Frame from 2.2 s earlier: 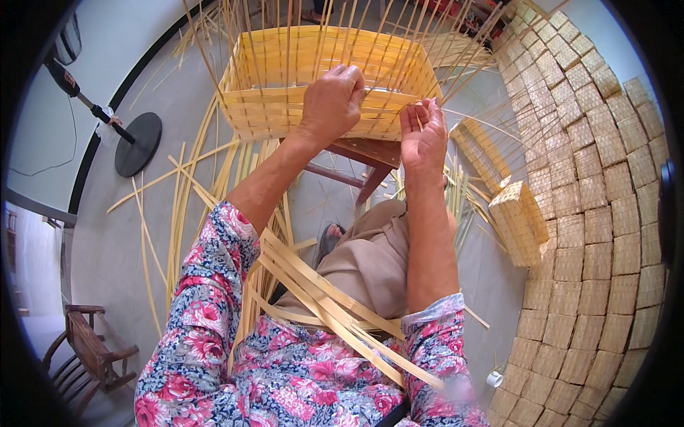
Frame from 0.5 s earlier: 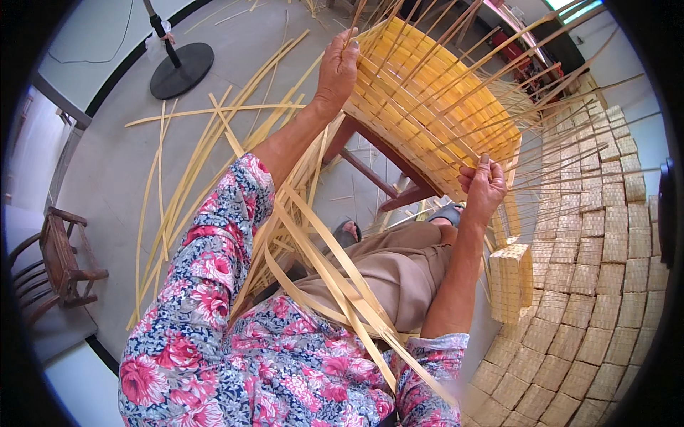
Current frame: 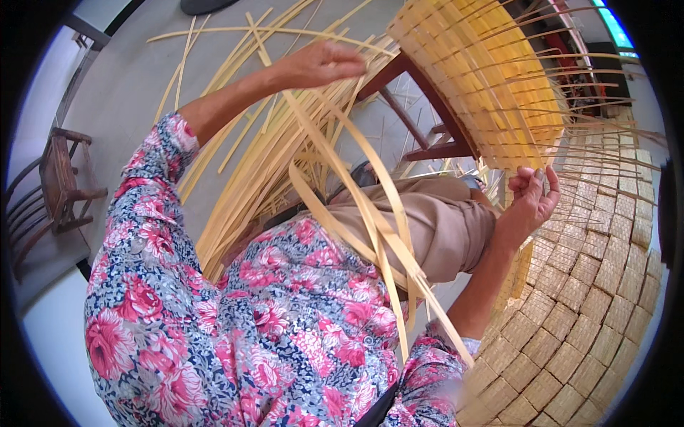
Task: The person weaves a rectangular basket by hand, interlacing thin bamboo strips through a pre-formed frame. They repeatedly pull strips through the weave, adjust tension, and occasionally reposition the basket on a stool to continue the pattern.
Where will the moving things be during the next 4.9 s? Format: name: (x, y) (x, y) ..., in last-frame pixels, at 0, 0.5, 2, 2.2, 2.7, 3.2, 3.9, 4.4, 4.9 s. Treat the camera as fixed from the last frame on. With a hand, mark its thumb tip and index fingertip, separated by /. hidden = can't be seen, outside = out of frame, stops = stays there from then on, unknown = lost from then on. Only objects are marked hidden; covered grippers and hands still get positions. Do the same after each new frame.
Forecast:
long flat bamboo weaving strip: (342, 176) (342, 176) (342, 176) (342, 176) (342, 176) (342, 176) (344, 207) (364, 220) (415, 59)
flat bamboo strip: (385, 179) (385, 179) (467, 135) (467, 126) (405, 138) (410, 64) (446, 185) (429, 182) hidden
left hand: (362, 76)/(363, 73) (301, 167)/(307, 164) (454, 106)/(470, 101) (439, 79)/(453, 74) (320, 60)/(332, 51) outside (319, 164)/(311, 156) (331, 175)/(321, 163) (482, 278)/(483, 256)
right hand: (539, 171)/(545, 167) (419, 196)/(416, 183) (518, 281)/(512, 292) (527, 292)/(521, 302) (514, 282)/(509, 289) (508, 253)/(498, 256) (488, 254)/(478, 256) (483, 264)/(474, 260) (513, 300)/(499, 265)

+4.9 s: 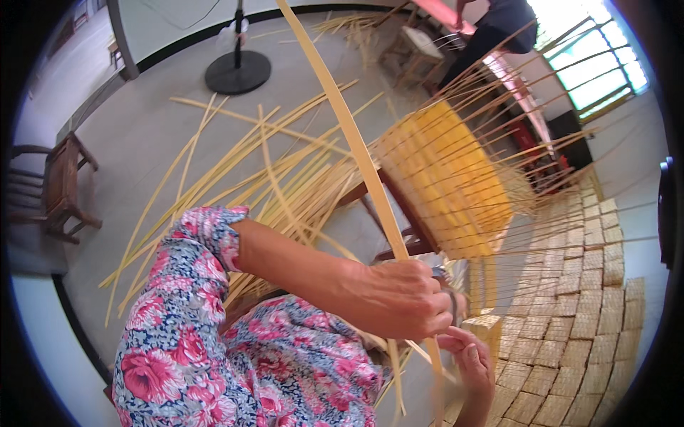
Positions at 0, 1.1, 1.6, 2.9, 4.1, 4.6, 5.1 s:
yellow woven bamboo basket with upright stakes: (444, 179) (444, 179) (444, 179) (442, 181) (438, 193) (442, 174) (442, 174)
long flat bamboo weaving strip: (379, 203) (416, 233) (411, 251) (373, 296) (374, 300) (381, 306) (384, 302)
left hand: (427, 329)/(424, 314) (450, 289)/(448, 277) (378, 225)/(367, 215) (392, 197)/(423, 181) (388, 217)/(408, 204) (371, 267)/(360, 261) (381, 277)/(367, 269)
right hand: (460, 347)/(447, 327) (470, 323)/(462, 323) (467, 334)/(459, 336) (372, 356)/(375, 353) (369, 355)/(373, 351) (371, 355)/(376, 353) (375, 360)/(374, 355)

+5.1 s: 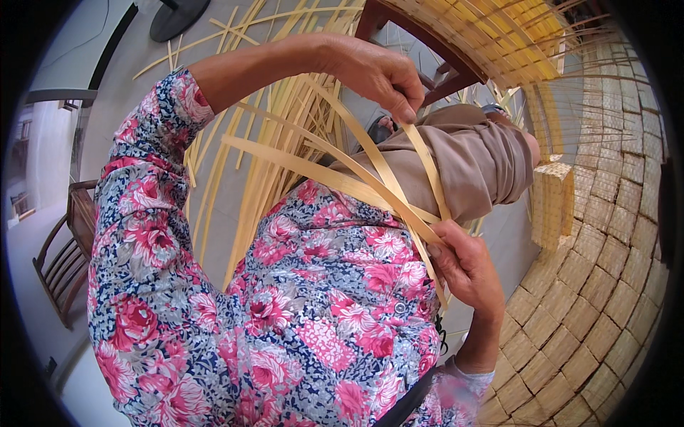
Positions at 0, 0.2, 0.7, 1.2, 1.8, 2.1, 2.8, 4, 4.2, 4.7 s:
yellow woven bamboo basket with upright stakes: (486, 32) (486, 32) (486, 32) (486, 32) (486, 32) (486, 32) (486, 32) outside outside outside
long flat bamboo weaving strip: (427, 165) (430, 168) (449, 38) (504, 82) (459, 53) (474, 18) outside (551, 108) (582, 192) hidden
left hand: (415, 128)/(394, 121) (421, 135)/(402, 127) (498, 168)/(499, 150) (494, 74)/(492, 59) unknown
right hand: (433, 250)/(431, 243) (433, 245)/(429, 237) (497, 198)/(491, 193) (551, 200)/(541, 203) (540, 113)/(539, 110) (512, 52)/(512, 54) (487, 24)/(486, 27) (560, 148)/(561, 141) (588, 254)/(586, 250) unknown

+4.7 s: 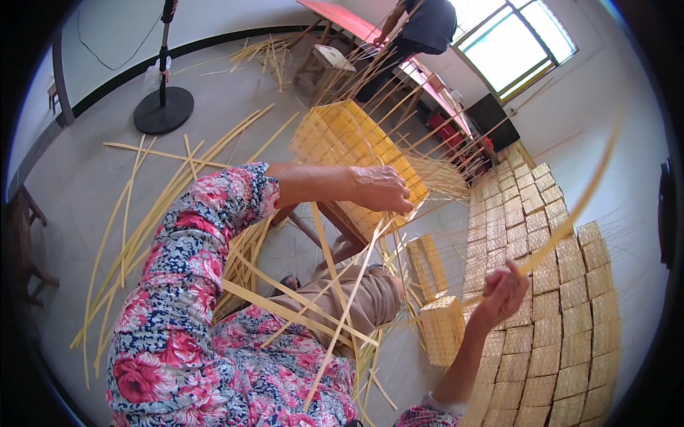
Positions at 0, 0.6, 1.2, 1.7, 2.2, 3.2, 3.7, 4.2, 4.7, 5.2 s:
yellow woven bamboo basket with upright stakes: (356, 165) (356, 162) (361, 171) (356, 165) (355, 168) (361, 183) (366, 194) (364, 207) (364, 179) (360, 171)
long flat bamboo weaving strip: (513, 275) (413, 211) (415, 216) (418, 219) (412, 225) (368, 218) (364, 218) (343, 229) (377, 217) (367, 218)
left hand: (397, 211)/(402, 206) (394, 217)/(397, 211) (368, 115)/(369, 83) (353, 165)/(369, 146) (351, 166)/(364, 156) (364, 213)/(366, 207) (359, 215)/(357, 210) (344, 227)/(352, 220) (349, 211)/(343, 202) (329, 205)/(325, 200)
right hand: (509, 275)/(504, 264) (426, 234)/(425, 236) (422, 233)/(416, 226) (428, 240)/(420, 230) (421, 244)/(413, 245) (370, 224)/(368, 224) (366, 220)/(372, 227) (349, 228)/(357, 230) (389, 234)/(396, 229) (350, 230)/(344, 233)

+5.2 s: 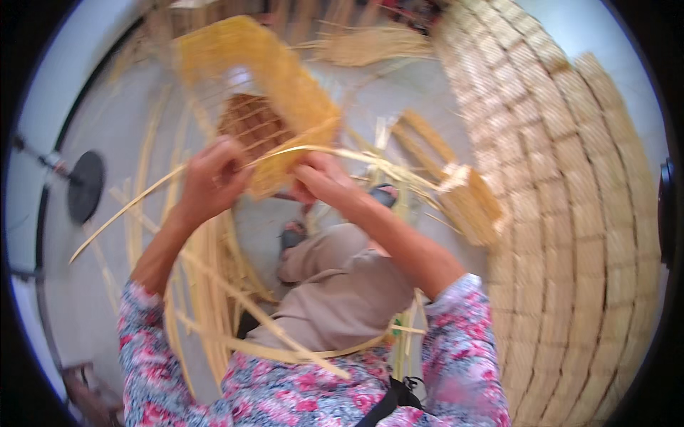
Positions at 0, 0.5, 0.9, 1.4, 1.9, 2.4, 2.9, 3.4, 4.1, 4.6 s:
yellow woven bamboo basket with upright stakes: (256, 101) (249, 95) (241, 89) (252, 98) (266, 98) (269, 101) (273, 106) (277, 103) (270, 113) (268, 117)
long flat bamboo weaving strip: (305, 148) (344, 131) (359, 177) (358, 188) (360, 190) (366, 188) (368, 150) (378, 130) (345, 107) (347, 127)
left hand: (245, 168)/(236, 167) (259, 174)/(246, 172) (281, 153)/(265, 147) (268, 151)/(253, 150) (259, 149)/(246, 149) (257, 139)/(250, 141) (243, 133)/(241, 139) (258, 136)/(253, 141) (235, 156)/(233, 149) (232, 156)/(232, 145)
right hand: (295, 174)/(290, 182) (365, 100)/(344, 112) (292, 120)/(274, 97) (315, 102)/(305, 105) (356, 99)/(339, 89) (383, 152)/(377, 145) (382, 128)/(373, 120) (395, 149)/(374, 140) (369, 123)/(377, 97) (367, 125)/(371, 124)

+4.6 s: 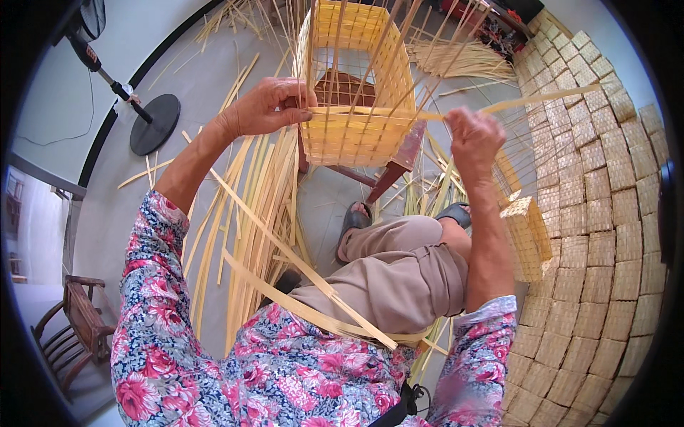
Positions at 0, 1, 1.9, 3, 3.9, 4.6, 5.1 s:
yellow woven bamboo basket with upright stakes: (355, 85) (339, 82) (364, 94) (363, 125) (378, 75) (377, 64) (379, 64)
long flat bamboo weaving strip: (427, 115) (375, 123) (379, 120) (347, 141) (416, 112) (458, 192) (456, 81)
left hand: (310, 117)/(312, 108) (282, 70)/(285, 55) (370, 115)/(368, 108) (341, 146)/(352, 128) (341, 119)/(335, 115) (351, 119)/(344, 111) (351, 106)/(344, 104)
right hand: (447, 120)/(450, 120) (396, 127)/(388, 121) (385, 125)/(387, 122) (351, 134)/(362, 131) (434, 102)/(423, 96) (399, 81)/(395, 68) (461, 96)/(447, 96)

